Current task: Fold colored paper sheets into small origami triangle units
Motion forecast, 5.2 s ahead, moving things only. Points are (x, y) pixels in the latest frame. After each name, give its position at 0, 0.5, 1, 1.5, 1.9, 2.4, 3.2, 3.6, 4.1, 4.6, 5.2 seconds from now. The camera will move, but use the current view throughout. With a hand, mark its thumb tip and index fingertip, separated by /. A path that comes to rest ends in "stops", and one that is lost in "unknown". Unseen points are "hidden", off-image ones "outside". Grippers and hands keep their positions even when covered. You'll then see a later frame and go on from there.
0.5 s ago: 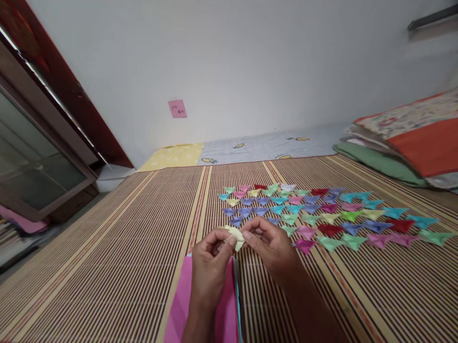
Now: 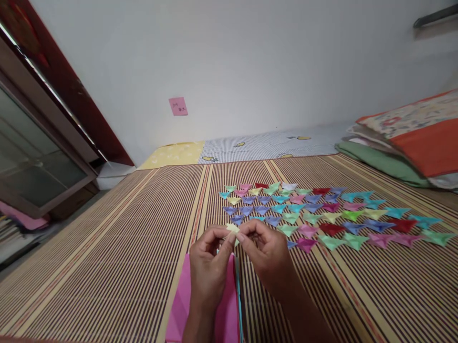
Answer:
left hand: (235, 233)/(236, 238) (227, 226)/(230, 229) (232, 228)/(232, 227) (233, 231)/(234, 233) (232, 231)/(232, 239) (239, 235)/(238, 243) (238, 235)/(236, 233) (234, 233)/(237, 234) (229, 235)/(229, 225) (230, 239)/(233, 233) (225, 236)/(226, 233)
right hand: (238, 233)/(240, 240) (240, 231)/(239, 238) (239, 232)/(241, 235) (238, 230)/(241, 231) (238, 231)/(238, 242) (240, 231)/(240, 241) (242, 230)/(244, 231) (237, 232)/(238, 235) (239, 235)/(233, 235) stops

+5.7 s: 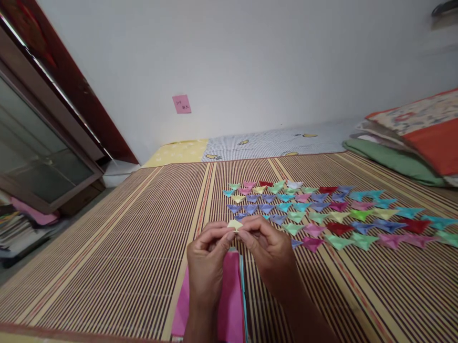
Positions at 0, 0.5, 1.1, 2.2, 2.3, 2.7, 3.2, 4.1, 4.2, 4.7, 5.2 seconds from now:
pale yellow folded origami paper: (235, 226) (235, 226) (236, 227) (238, 226) (236, 227) (236, 226) (236, 228) (249, 258) (254, 258) (242, 238) (242, 242)
left hand: (233, 232)/(233, 234) (236, 229)/(231, 230) (236, 228)/(235, 229) (239, 227)/(240, 233) (238, 228)/(239, 237) (237, 229)/(238, 241) (239, 230)/(236, 242) (242, 247)/(259, 242) (252, 256)/(262, 249) (242, 239)/(243, 244) (245, 239)/(240, 238)
right hand: (242, 230)/(240, 237) (242, 229)/(241, 234) (242, 227)/(247, 229) (245, 226)/(244, 238) (243, 226)/(243, 238) (240, 228)/(243, 241) (241, 229)/(242, 241) (241, 246)/(242, 255) (241, 243)/(248, 263) (251, 228)/(246, 231) (248, 234)/(249, 246)

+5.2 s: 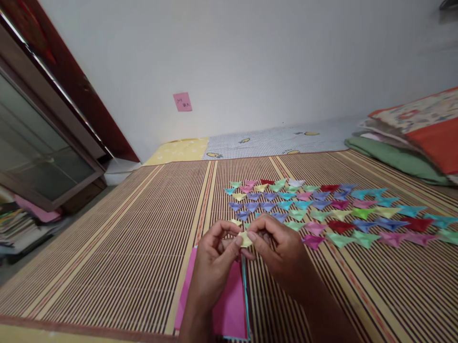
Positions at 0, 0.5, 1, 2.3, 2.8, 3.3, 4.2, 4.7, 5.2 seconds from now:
pale yellow folded origami paper: (245, 239) (244, 243) (239, 237) (242, 233) (242, 234) (238, 238) (240, 238) (239, 234) (230, 232)
left hand: (248, 236)/(242, 235) (249, 237)/(243, 242) (243, 236)/(245, 240) (242, 231)/(244, 235) (244, 232)/(247, 239) (245, 237)/(246, 243) (245, 235)/(243, 240) (245, 231)/(242, 237) (238, 227)/(235, 230)
right hand: (250, 231)/(252, 243) (250, 233)/(253, 244) (251, 230)/(248, 241) (259, 228)/(252, 230) (256, 230)/(252, 237) (251, 236)/(245, 242) (256, 234)/(247, 245) (250, 230)/(246, 235) (243, 241)/(231, 234)

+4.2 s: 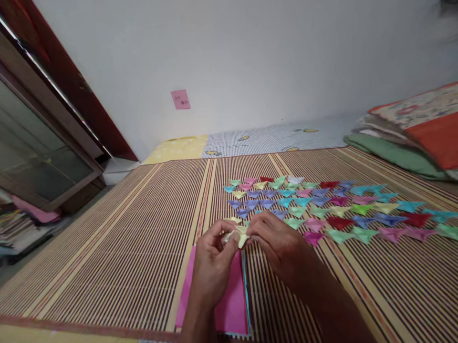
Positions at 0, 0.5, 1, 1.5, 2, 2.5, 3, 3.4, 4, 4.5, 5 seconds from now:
pale yellow folded origami paper: (240, 235) (238, 232) (230, 230) (237, 225) (249, 213) (243, 232) (242, 235) (240, 232) (241, 230) (242, 230) (246, 234)
left hand: (244, 233)/(243, 237) (245, 228)/(241, 235) (237, 225)/(234, 228) (234, 223)/(233, 223) (250, 227)/(255, 219) (241, 230)/(247, 238) (241, 231)/(245, 243) (237, 233)/(243, 246) (235, 232)/(241, 246) (236, 231)/(243, 241) (245, 238)/(253, 238)
right hand: (255, 232)/(246, 243) (249, 228)/(245, 233) (243, 238)/(231, 232) (249, 230)/(240, 231) (259, 222)/(251, 220) (252, 228)/(247, 237) (252, 227)/(241, 231) (245, 231)/(238, 230) (256, 229)/(248, 232) (255, 228)/(245, 231) (257, 231)/(253, 238)

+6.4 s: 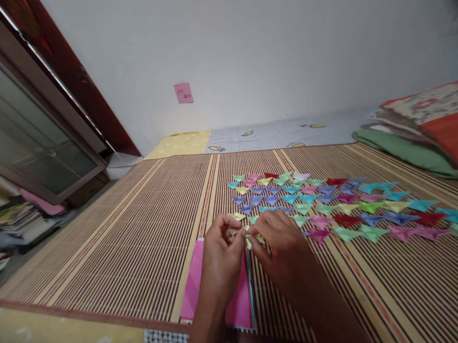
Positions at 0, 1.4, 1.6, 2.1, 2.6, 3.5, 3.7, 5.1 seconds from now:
pale yellow folded origami paper: (248, 237) (256, 230) (257, 230) (256, 235) (255, 233) (258, 230) (259, 232) (252, 227)
left hand: (247, 227)/(239, 229) (249, 232)/(259, 240) (250, 231)/(258, 240) (253, 228)/(259, 241) (250, 234)/(256, 244) (249, 231)/(260, 239) (250, 230)/(258, 238) (258, 226)/(253, 213)
right hand: (253, 231)/(251, 242) (265, 228)/(264, 233) (268, 225)/(266, 230) (262, 224)/(263, 235) (265, 225)/(260, 231) (266, 226)/(265, 230) (266, 226)/(266, 235) (263, 226)/(249, 215)

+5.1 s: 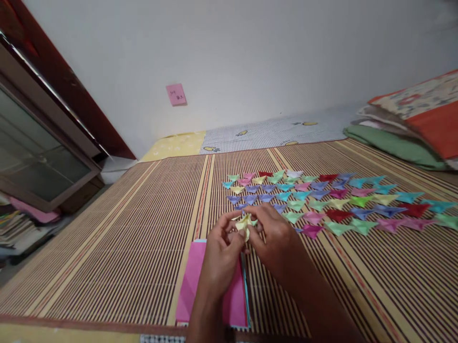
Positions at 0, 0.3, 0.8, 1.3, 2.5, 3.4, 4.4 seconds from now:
left hand: (250, 225)/(245, 213) (248, 228)/(246, 214) (249, 225)/(241, 221) (250, 225)/(248, 223) (240, 225)/(242, 233) (242, 223)/(245, 226) (240, 224)/(240, 228)
right hand: (255, 225)/(242, 215) (250, 224)/(244, 224) (252, 231)/(248, 232) (251, 234)/(247, 236) (246, 226)/(247, 239) (248, 225)/(250, 239) (254, 230)/(257, 239)

